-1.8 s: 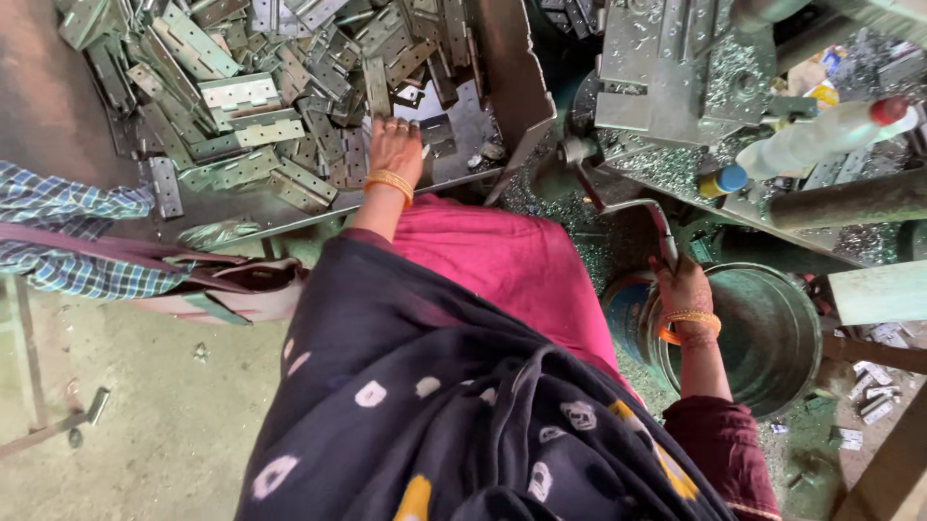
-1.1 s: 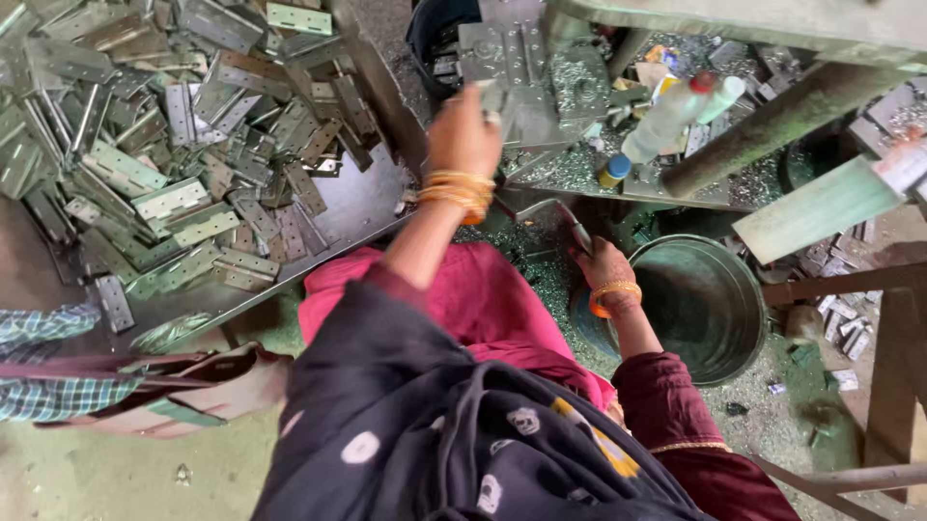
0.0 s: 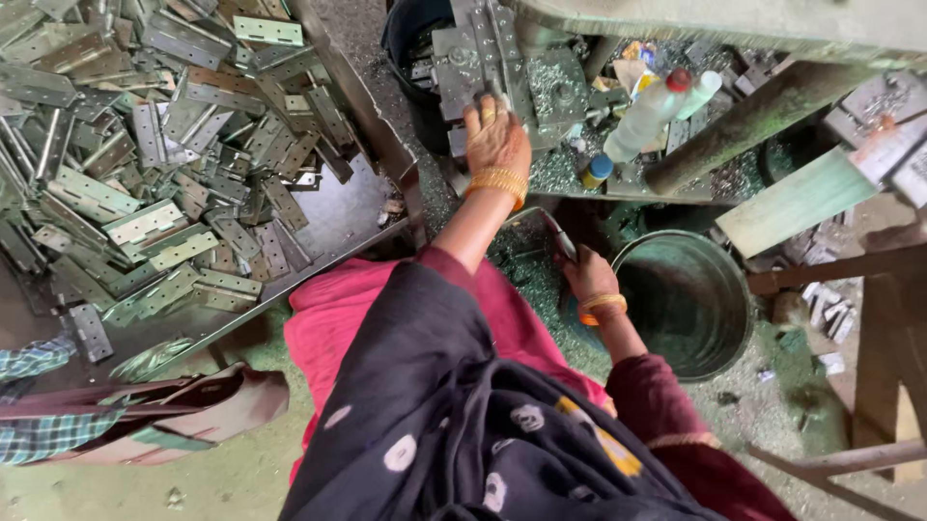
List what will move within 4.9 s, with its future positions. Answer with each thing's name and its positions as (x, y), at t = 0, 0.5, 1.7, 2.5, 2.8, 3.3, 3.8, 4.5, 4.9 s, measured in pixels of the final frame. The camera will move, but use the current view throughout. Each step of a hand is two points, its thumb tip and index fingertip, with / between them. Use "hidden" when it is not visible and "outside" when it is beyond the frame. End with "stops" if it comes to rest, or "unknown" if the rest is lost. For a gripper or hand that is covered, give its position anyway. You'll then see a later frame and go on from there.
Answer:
steel hinge: (500, 69) (503, 65) (517, 110) (507, 102) (508, 84) (509, 81) (491, 66) (504, 64) (504, 64)
left hand: (518, 126)/(507, 118) (510, 114)/(502, 105) (536, 133)/(515, 126) (526, 135)/(506, 120) (524, 121)/(507, 105) (515, 118)/(507, 104) (496, 117)/(487, 89) (351, 213)/(345, 208) (336, 196)/(337, 186)

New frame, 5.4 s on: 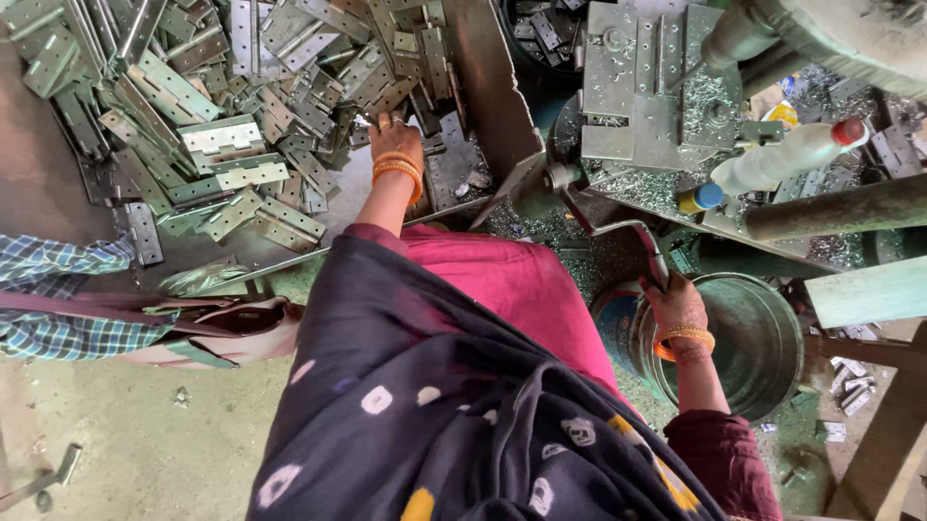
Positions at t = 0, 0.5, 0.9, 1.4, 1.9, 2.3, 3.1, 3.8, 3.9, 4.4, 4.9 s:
bent metal lever handle: (626, 224) (627, 228) (627, 226) (626, 226) (627, 231) (624, 228) (651, 206) (638, 217) stops
steel hinge: hidden hidden hidden hidden (384, 144) (397, 126) (665, 58) (664, 61) (664, 53) (659, 43) (657, 136)
left hand: (412, 155)/(410, 141) (432, 160)/(410, 129) (432, 155)/(406, 130) (417, 194)/(394, 152) (400, 159)/(395, 147) (424, 129)/(415, 116) (666, 139)/(641, 141) (654, 124)/(645, 110) (638, 131)/(628, 120) (636, 127)/(634, 96) (640, 181)/(648, 159)
right hand: (644, 282)/(660, 280) (644, 282)/(658, 286) (646, 279)/(662, 280) (641, 282)/(659, 286) (645, 286)/(658, 283) (637, 285)/(653, 284) (662, 256)/(683, 257) (651, 268)/(663, 267) (649, 268)/(668, 275) (649, 272)/(662, 276) (651, 263)/(673, 270)

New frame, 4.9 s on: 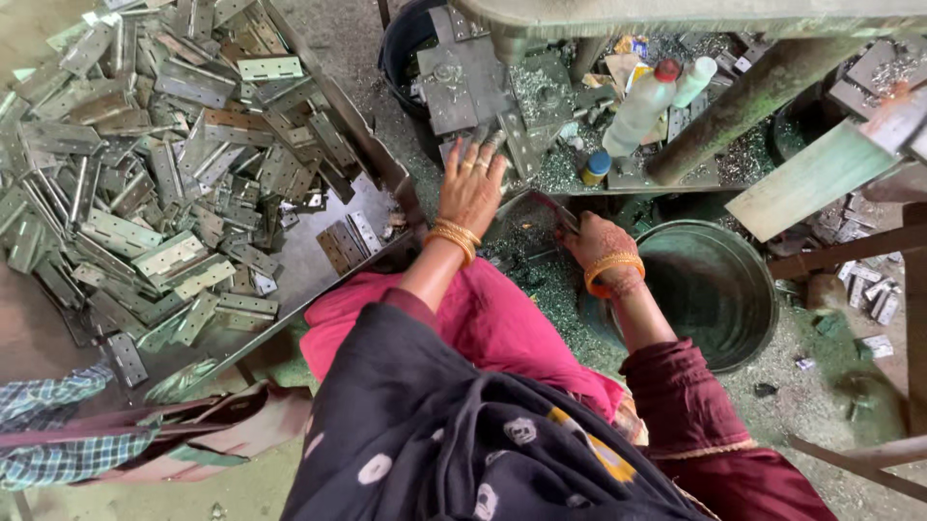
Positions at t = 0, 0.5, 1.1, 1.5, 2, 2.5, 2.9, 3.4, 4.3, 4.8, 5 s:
bent metal lever handle: (533, 195) (535, 197) (536, 207) (536, 203) (533, 192) (533, 214) (532, 212) (528, 208) (539, 206) (542, 201) (534, 214)
steel hinge: (500, 127) (494, 115) (490, 103) (495, 82) (478, 63) (488, 78) (488, 78) hidden hidden hidden hidden
steel hinge: (340, 247) (340, 247) (340, 247) (340, 247) (340, 247) (340, 247) (339, 246) (468, 114) (489, 79) (481, 74) (474, 74)
left hand: (505, 168)/(505, 148) (522, 149)/(499, 147) (506, 138)/(500, 123) (505, 125)/(496, 119) (483, 119)/(480, 98) (395, 193)/(386, 170) (341, 232)/(322, 231) (471, 164)/(466, 127) (521, 132)/(495, 107) (498, 123)/(487, 112) (497, 119)/(485, 105)
right hand: (559, 232)/(585, 231) (559, 236)/(584, 233) (563, 254)/(579, 248) (560, 250)/(578, 244) (559, 248)/(579, 248) (566, 252)/(584, 250) (568, 253)/(580, 243) (555, 251)/(573, 247) (568, 250)/(585, 245) stops

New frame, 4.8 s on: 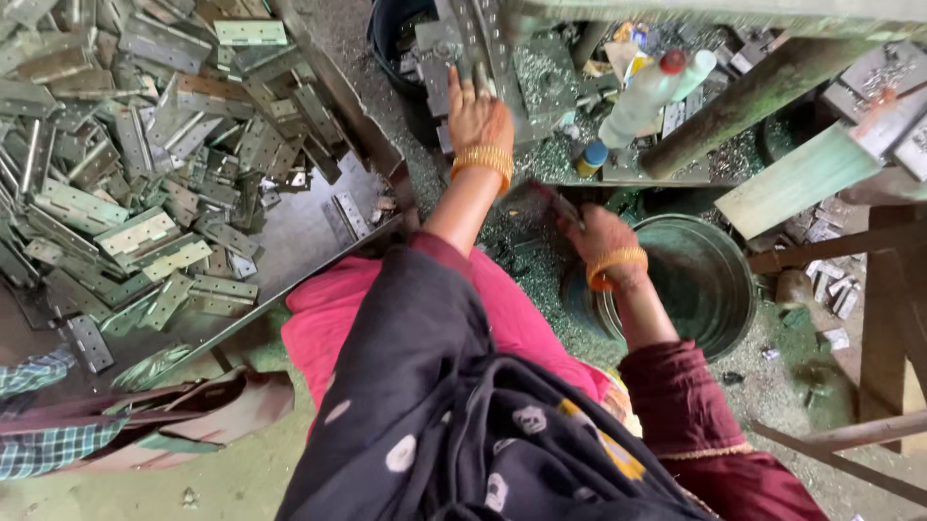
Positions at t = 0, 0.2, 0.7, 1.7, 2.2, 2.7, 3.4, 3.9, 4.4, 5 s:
steel hinge: (478, 51) (471, 50) (472, 40) (500, 96) (508, 94) (490, 85) (473, 67) (484, 62) (474, 64) (485, 63)
left hand: (494, 104)/(482, 93) (493, 101)/(481, 85) (491, 97)/(479, 78) (505, 160)/(487, 110) (533, 114)/(519, 108) (505, 107)/(489, 94) (495, 118)/(488, 106) (486, 104)/(479, 97) (486, 107)/(479, 90) (485, 119)/(479, 102)
right hand: (557, 234)/(576, 235) (558, 236)/(573, 234) (556, 225)/(575, 225) (566, 229)/(582, 210) (558, 229)/(579, 211) (556, 231)/(577, 220) (551, 231)/(567, 228) (554, 229)/(571, 227) (551, 232)/(571, 233) (553, 236)/(568, 235)

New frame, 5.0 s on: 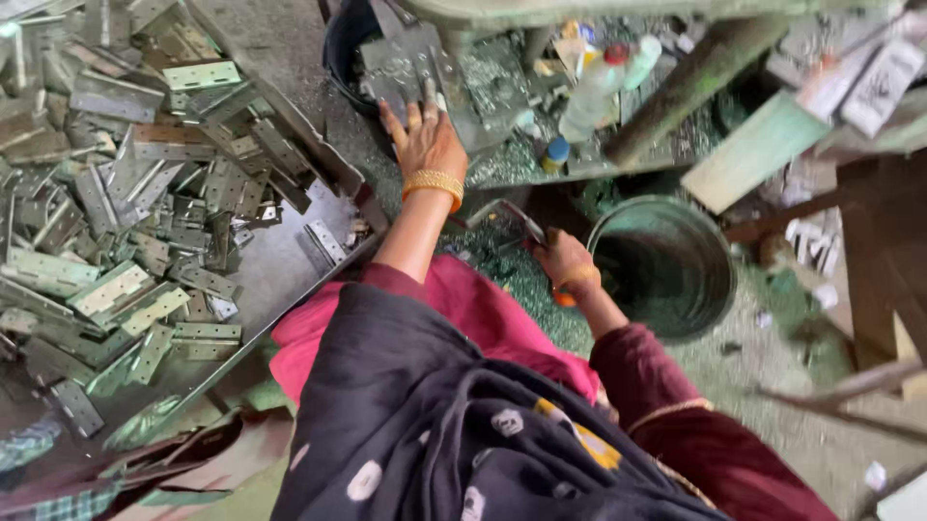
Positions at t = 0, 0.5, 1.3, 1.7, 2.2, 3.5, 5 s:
bent metal lever handle: (500, 205) (514, 185) (492, 179) (499, 180) (492, 179) (457, 205) (493, 205)
steel hinge: (429, 78) (424, 41) (441, 82) hidden hidden hidden hidden
steel hinge: (322, 245) (318, 251) (313, 258) (308, 236) (305, 240) (340, 200) (425, 67)
left hand: (439, 132)/(431, 116) (434, 100)/(427, 68) (325, 277)/(298, 271) (326, 266)/(309, 250) (339, 247)/(311, 234) (324, 219)/(314, 206) (459, 123)/(441, 117)
right hand: (524, 236)/(538, 233) (538, 238)/(553, 233) (504, 202)/(517, 185) (518, 191)/(534, 184) (531, 184)/(548, 179) (503, 196)/(511, 201) (525, 236)/(543, 238)

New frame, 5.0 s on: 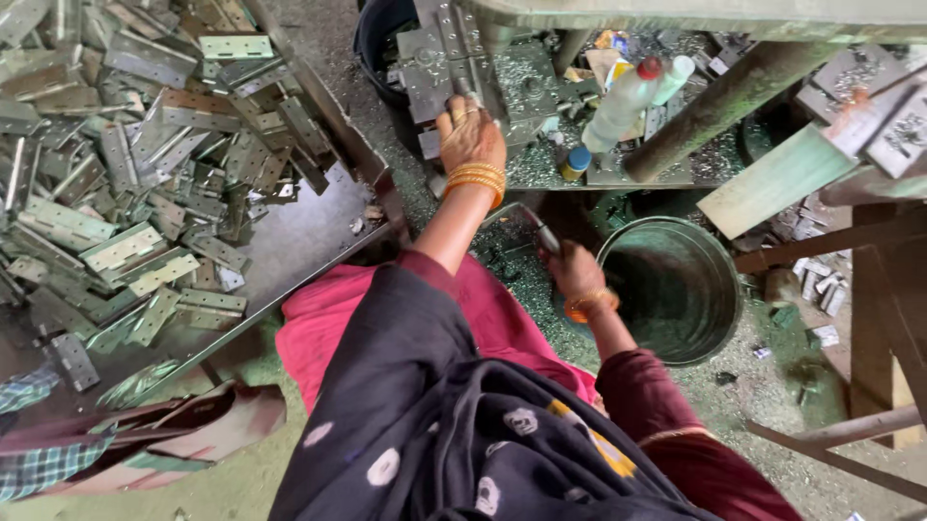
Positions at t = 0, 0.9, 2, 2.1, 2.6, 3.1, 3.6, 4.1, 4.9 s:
bent metal lever handle: (514, 208) (518, 220) (529, 181) (522, 194) (522, 208) (517, 190) (521, 212) (498, 187) (484, 175)
steel hinge: (466, 65) (461, 77) (472, 98) (469, 120) (472, 112) (464, 75) stops
left hand: (492, 123)/(475, 115) (471, 109)/(464, 95) (482, 140)/(471, 114) (488, 139)/(470, 118) (494, 130)/(477, 113) (477, 121)/(468, 119) (483, 112)/(469, 95) (370, 196)/(349, 178) (333, 186)/(298, 175)
right hand: (543, 242)/(560, 246) (539, 254)/(554, 253) (561, 190)/(574, 193) (552, 200)/(573, 197) (549, 239)/(565, 239) (547, 244)/(565, 245) (546, 251)/(563, 250) (561, 197)/(572, 196) (531, 175)/(547, 182)

